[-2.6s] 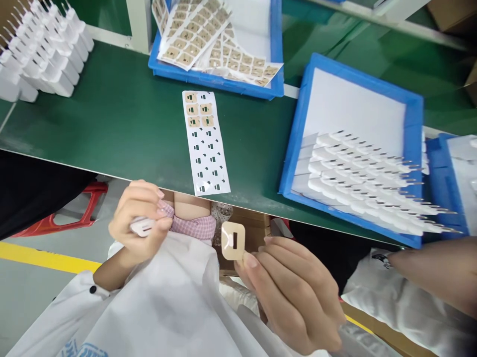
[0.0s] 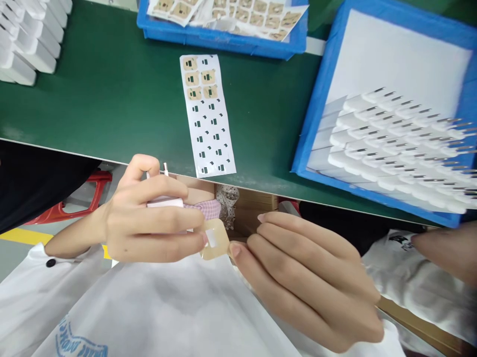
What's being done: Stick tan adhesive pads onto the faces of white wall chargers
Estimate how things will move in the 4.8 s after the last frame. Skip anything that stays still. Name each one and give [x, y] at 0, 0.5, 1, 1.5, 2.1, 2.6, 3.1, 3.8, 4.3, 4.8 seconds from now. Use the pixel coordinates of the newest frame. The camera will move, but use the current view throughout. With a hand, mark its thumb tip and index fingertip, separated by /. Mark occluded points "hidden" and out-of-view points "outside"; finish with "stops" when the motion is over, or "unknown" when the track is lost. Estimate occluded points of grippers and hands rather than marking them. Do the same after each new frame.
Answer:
white wall charger: [165, 202] [172, 228] [176, 227] [174, 227] [172, 233] [173, 233] [173, 229] [174, 214] [212, 210] hidden
tan adhesive pad: [215, 239] [209, 238] [209, 239] [211, 239] [207, 242] [206, 245] [206, 245] [206, 247] [358, 236] outside
left hand: [191, 209]/[194, 229] [197, 237]/[196, 240] [199, 238]/[196, 239] [204, 240]/[193, 234] [195, 240]/[190, 242] [195, 242]/[190, 244] [194, 241]/[192, 245] [195, 240]/[183, 244] [219, 218]/[216, 218] unknown
right hand: [231, 247]/[230, 254] [231, 253]/[224, 257] [226, 252]/[221, 254] [226, 244]/[220, 253] [227, 253]/[219, 256] [223, 251]/[219, 256] [224, 250]/[219, 255] [225, 261]/[220, 262] [354, 250]/[347, 253] outside

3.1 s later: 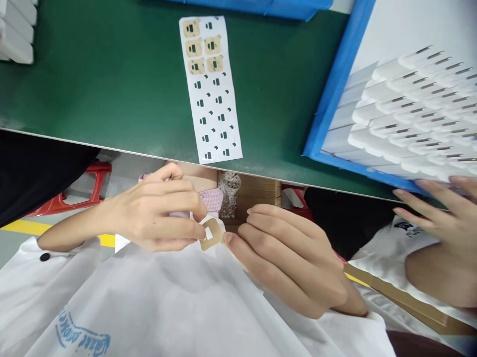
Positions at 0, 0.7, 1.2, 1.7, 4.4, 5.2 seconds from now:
white wall charger: [174, 218] [175, 202] [215, 197] hidden hidden [284, 214]
tan adhesive pad: [211, 234] [211, 236] [386, 221] outside [327, 210] [325, 222]
left hand: [198, 230]/[196, 235] [199, 229]/[185, 233] [224, 206]/[220, 206] unknown
right hand: [231, 239]/[225, 244] [232, 251]/[226, 252] [381, 237]/[369, 240] outside [306, 215]/[320, 219] [333, 234]/[317, 237]

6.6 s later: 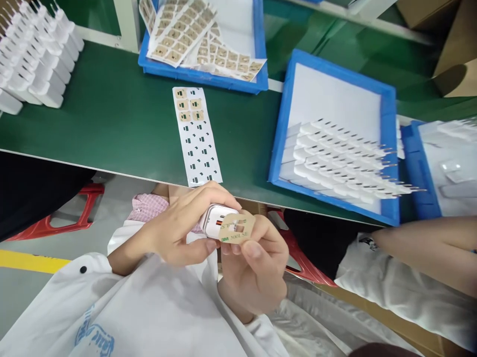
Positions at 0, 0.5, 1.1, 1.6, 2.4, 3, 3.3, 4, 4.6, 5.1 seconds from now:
white wall charger: [217, 221] [216, 218] [221, 221] [225, 220] [218, 208] [207, 185] [204, 185] [198, 171] [227, 188] [473, 205]
tan adhesive pad: [236, 228] [225, 224] [227, 225] [229, 223] [220, 208] [207, 185] [204, 184] [198, 169] [228, 188] outside
left hand: [228, 247]/[244, 212] [229, 243]/[242, 210] [232, 246]/[246, 215] [237, 246]/[250, 218] [229, 221]/[239, 198] [183, 189]/[214, 176] [188, 197]/[212, 175] [207, 165]/[208, 166] [247, 182]/[239, 189] [228, 161]/[238, 165]
right hand: [247, 236]/[246, 255] [236, 230]/[237, 249] [239, 231]/[241, 250] [240, 232]/[243, 249] [240, 207]/[241, 224] [220, 176]/[216, 185] [216, 164]/[212, 181] [217, 168]/[217, 187] [252, 180]/[231, 180] [461, 190]/[447, 196]

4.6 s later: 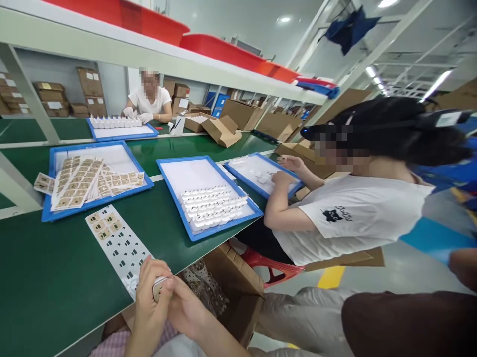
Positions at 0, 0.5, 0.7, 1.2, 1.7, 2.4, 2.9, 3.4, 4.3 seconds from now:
white wall charger: [160, 290] [257, 211] [255, 210] [243, 206] hidden hidden hidden hidden hidden
tan adhesive pad: [159, 291] [264, 211] hidden hidden hidden hidden hidden hidden hidden
white backing sheet with pads: [121, 248] [121, 248] [123, 248] [124, 250] [130, 253] [130, 258] [125, 262] [124, 261] [110, 256]
left hand: [167, 276]/[169, 281] [146, 268]/[159, 260] [112, 273]/[124, 271] [103, 259]/[108, 254] [107, 236]/[106, 220] [109, 241]/[110, 230] [111, 244]/[110, 231] [111, 246]/[109, 229] outside
right hand: [167, 274]/[160, 277] [246, 210]/[253, 209] [250, 202]/[257, 206] [248, 201]/[248, 206] [111, 230]/[102, 230] [112, 232]/[110, 237] [109, 235]/[107, 236] [109, 234]/[109, 241] [99, 235]/[110, 233]

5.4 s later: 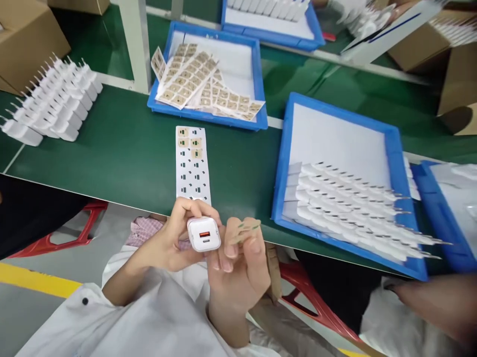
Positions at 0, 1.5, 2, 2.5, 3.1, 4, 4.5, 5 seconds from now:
white wall charger: [203, 234] [197, 219] [203, 229] [200, 231] [204, 230] [203, 223] [199, 222] [203, 225]
tan adhesive pad: [244, 231] hidden [211, 237] [208, 237] [210, 235] [204, 225] [199, 224] [203, 226]
left hand: [213, 254]/[200, 221] [208, 241]/[206, 207] [200, 249]/[220, 222] [200, 244]/[222, 228] [205, 245]/[223, 227] [204, 232]/[216, 214] [188, 236]/[208, 210] [198, 240]/[210, 210]

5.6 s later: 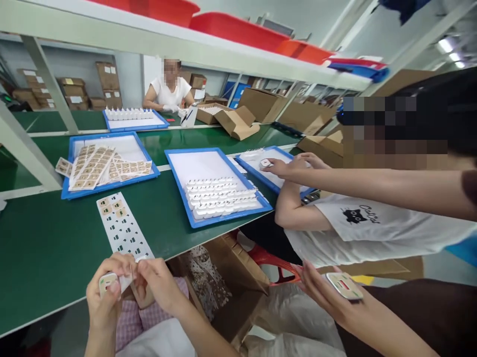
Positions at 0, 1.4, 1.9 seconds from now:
white wall charger: [114, 283] [265, 199] hidden
left hand: [118, 277]/[123, 275] [109, 235]/[112, 231] [118, 221]/[119, 207]
right hand: [141, 260]/[137, 284] [267, 191]/[262, 199] [153, 217]/[147, 217]

